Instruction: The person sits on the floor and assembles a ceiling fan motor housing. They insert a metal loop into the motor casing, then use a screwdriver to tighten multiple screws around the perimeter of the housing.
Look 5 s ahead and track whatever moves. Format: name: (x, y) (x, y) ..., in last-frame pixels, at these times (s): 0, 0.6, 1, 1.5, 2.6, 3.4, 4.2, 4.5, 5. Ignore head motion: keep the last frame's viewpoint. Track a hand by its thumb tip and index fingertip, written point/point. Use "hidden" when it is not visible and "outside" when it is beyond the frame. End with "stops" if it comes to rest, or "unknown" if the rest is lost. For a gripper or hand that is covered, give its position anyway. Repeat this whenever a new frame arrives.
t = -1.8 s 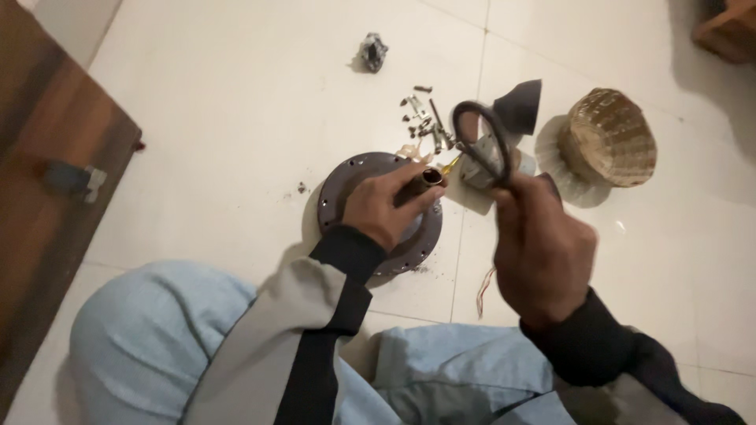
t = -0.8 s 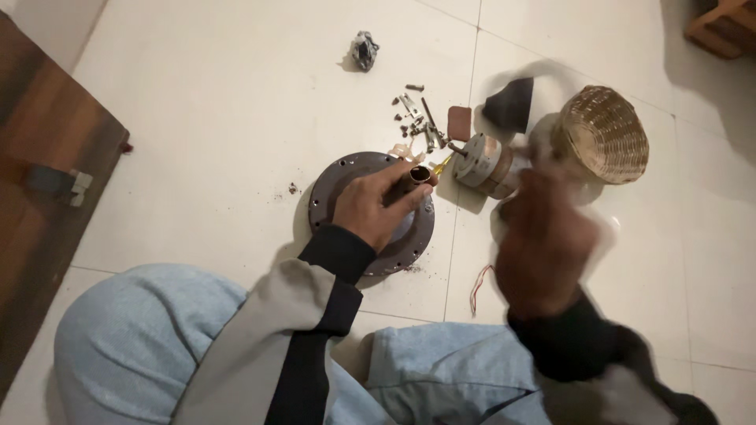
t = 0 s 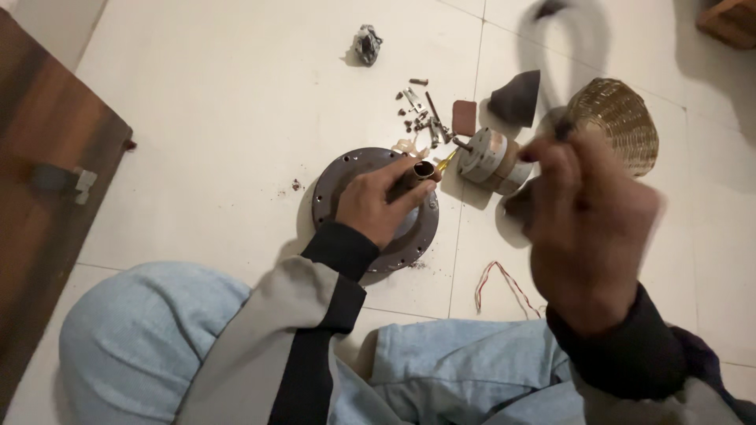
loop-handled metal screwdriver: (565, 124) (451, 201) (465, 182) (451, 196) (472, 185) (470, 180) (453, 179) (447, 183) (465, 175)
short metal pipe: (416, 175) (416, 172) (408, 173) (411, 174) (407, 172) (404, 171) stops
left hand: (431, 186)/(426, 164) (421, 191)/(421, 178) (425, 185)/(418, 173) (424, 187)/(416, 170) (422, 182)/(411, 174) (420, 184)/(408, 176) (416, 185)/(407, 175) stops
right hand: (551, 159)/(530, 170) (447, 216)/(460, 218) (477, 226)/(476, 237) (469, 239)/(468, 259) (495, 227)/(492, 273) (488, 211)/(492, 257) (473, 215)/(476, 255) (468, 203)/(472, 247) (479, 209)/(475, 259)

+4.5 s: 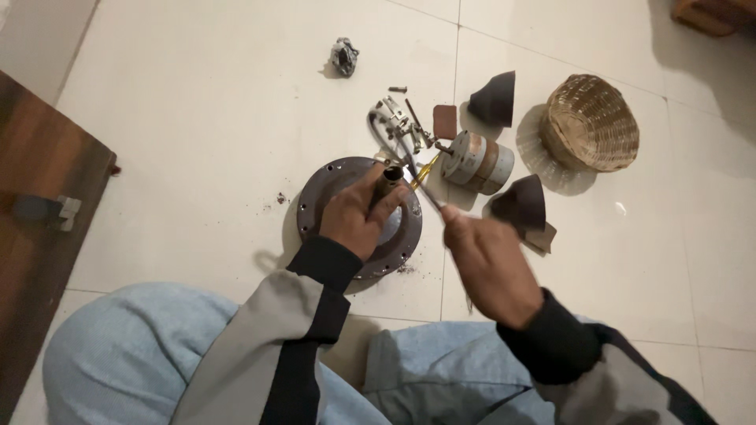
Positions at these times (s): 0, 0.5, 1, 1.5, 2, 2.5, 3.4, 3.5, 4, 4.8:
loop-handled metal screwdriver: (425, 189) (443, 179) (441, 194) stops
short metal pipe: (389, 178) (385, 178) (328, 156) (309, 172) (293, 181) stops
left hand: (404, 189)/(394, 176) (402, 193)/(394, 182) (350, 155)/(347, 130) (321, 168)/(305, 155) (293, 171)/(289, 164) (310, 177)/(298, 168) (296, 206)/(287, 201) (297, 206)/(286, 199) (299, 203)/(289, 193) (303, 190)/(293, 172)
right hand: (454, 205)/(462, 248) (465, 211)/(465, 260) (446, 201)/(449, 225) (441, 205)/(450, 202) (406, 192)/(407, 184) (408, 206)/(411, 199) (401, 219)/(410, 202) (406, 221)/(416, 201) (408, 225)/(412, 220) (417, 205)/(415, 204)

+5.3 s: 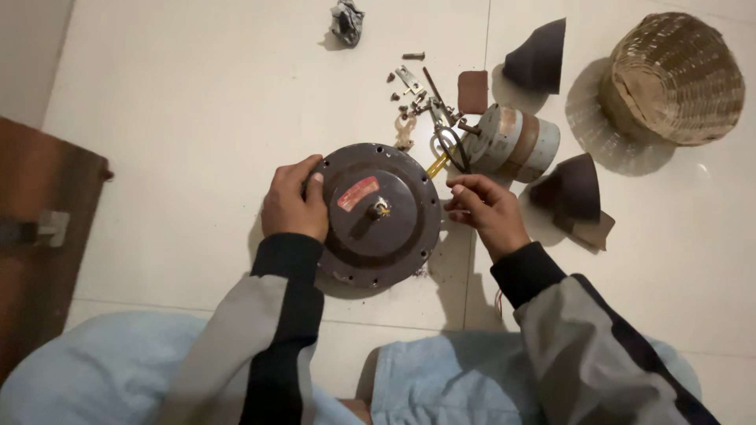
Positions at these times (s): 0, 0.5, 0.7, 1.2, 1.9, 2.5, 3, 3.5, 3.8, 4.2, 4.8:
round brown fan motor housing: (372, 215) (362, 249) (356, 259) (359, 274) (372, 262) (376, 244) (383, 256) (380, 268) (379, 269) (374, 269) (370, 270)
small metal screw: hidden hidden hidden (445, 248) (458, 233) (458, 210) (462, 221) (464, 236) (464, 241) stops
left hand: (318, 173)/(318, 155) (323, 183)/(331, 166) (329, 190)/(325, 178) (333, 203)/(328, 186) (365, 197)/(339, 170) (398, 222)/(338, 176) (398, 245)/(354, 188) (396, 254)/(359, 187) (397, 259)/(364, 179) (393, 255)/(357, 176) (391, 256)/(349, 182)
right hand: (457, 187)/(449, 183) (438, 217)/(432, 210) (432, 228)/(425, 223) (440, 253)/(434, 246) (454, 239)/(449, 229) (451, 220)/(451, 208) (456, 234)/(455, 214) (459, 249)/(457, 232) (459, 252)/(456, 236) (456, 252)/(455, 240) (457, 251)/(454, 242)

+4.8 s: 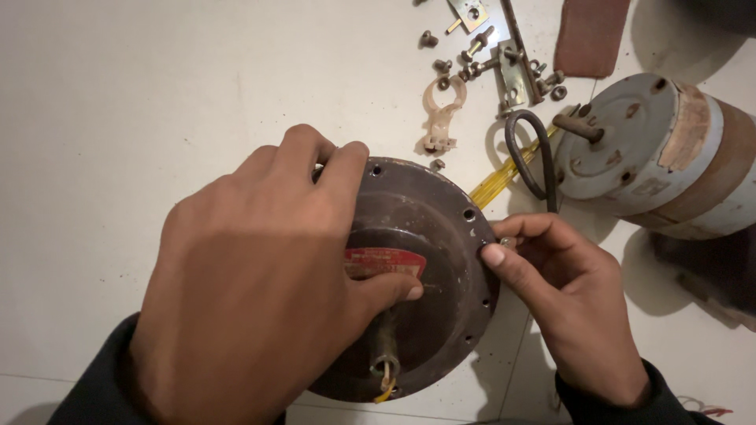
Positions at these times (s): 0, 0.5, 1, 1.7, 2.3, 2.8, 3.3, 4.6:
round brown fan motor housing: (378, 277) (389, 275) (393, 274) (387, 273) (384, 274) (386, 273) stops
small metal screw: (506, 242) (490, 209) (485, 210) (478, 211) (474, 213) (483, 214) stops
left hand: (404, 286)/(347, 173) (417, 275)/(356, 191) (424, 277)/(360, 194) (419, 282)/(364, 176) (413, 284)/(357, 169) (416, 279)/(367, 171) (422, 277)/(365, 178) (419, 275)/(369, 177)
right hand: (498, 254)/(494, 236) (502, 221)/(500, 195) (488, 229)/(487, 201) (488, 218)/(496, 201) (482, 225)/(484, 205) (483, 232)/(489, 206) (486, 229)/(509, 208) (491, 227)/(501, 206)

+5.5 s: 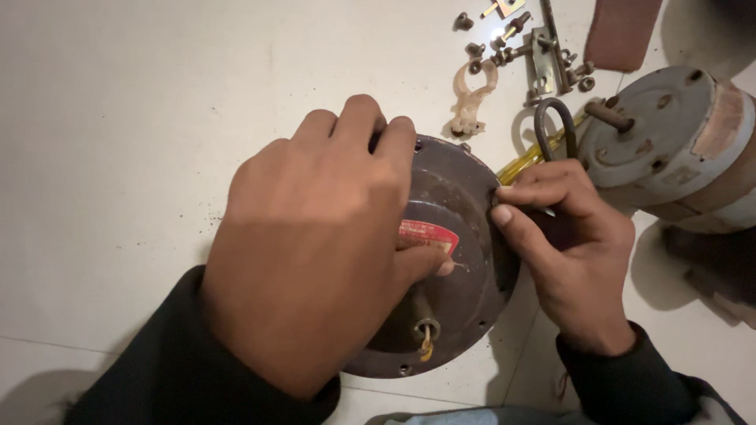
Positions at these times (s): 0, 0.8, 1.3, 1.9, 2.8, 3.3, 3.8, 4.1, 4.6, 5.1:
loop-handled metal screwdriver: (571, 151) (571, 151) (571, 151) (571, 151) (571, 151) (556, 119) (604, 213) (625, 263) (727, 414) (671, 381)
round brown fan motor housing: (408, 254) (400, 253) (398, 258) (401, 259) (402, 244) (416, 226) (416, 227) (408, 216) (403, 228) (392, 248)
small metal screw: (497, 199) (497, 202) (495, 200) (493, 202) (501, 218) stops
left hand: (434, 258)/(389, 160) (454, 161)/(411, 152) (447, 159)/(407, 148) (448, 161)/(409, 148) (455, 151)/(416, 137) (471, 137)/(431, 125) (469, 145)/(431, 132) (461, 134)/(427, 118) (458, 153)/(424, 137) (446, 175)/(415, 163)
right hand: (501, 213)/(506, 198) (498, 215)/(500, 198) (491, 212)/(500, 199) (500, 215)/(499, 192) (519, 180)/(526, 166) (532, 172)/(534, 120) (595, 176)/(590, 152) (674, 177)/(643, 172) outside outside/(647, 319)

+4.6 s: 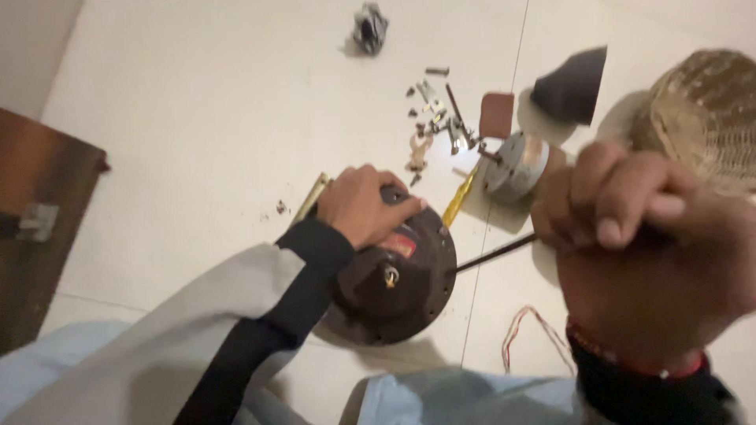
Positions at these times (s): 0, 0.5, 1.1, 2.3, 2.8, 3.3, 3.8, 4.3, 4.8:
loop-handled metal screwdriver: (520, 243) (477, 235) (476, 237) (477, 224) (484, 225) (494, 224) (497, 236) (494, 238) (480, 233)
round brown fan motor housing: (384, 268) (375, 285) (377, 285) (360, 276) (363, 280) (364, 279) (365, 279) stops
left hand: (423, 206)/(399, 198) (416, 224)/(392, 219) (418, 222)/(393, 212) (403, 216)/(381, 209) (407, 221)/(383, 212) (410, 219)/(385, 209) (412, 220)/(386, 212) stops
right hand: (700, 196)/(624, 253) (576, 237)/(543, 283) (585, 233)/(561, 280) (492, 213)/(462, 245) (514, 204)/(474, 241) (502, 237)/(462, 245) (475, 277)/(468, 235) (483, 263)/(457, 260) (517, 209)/(460, 221)

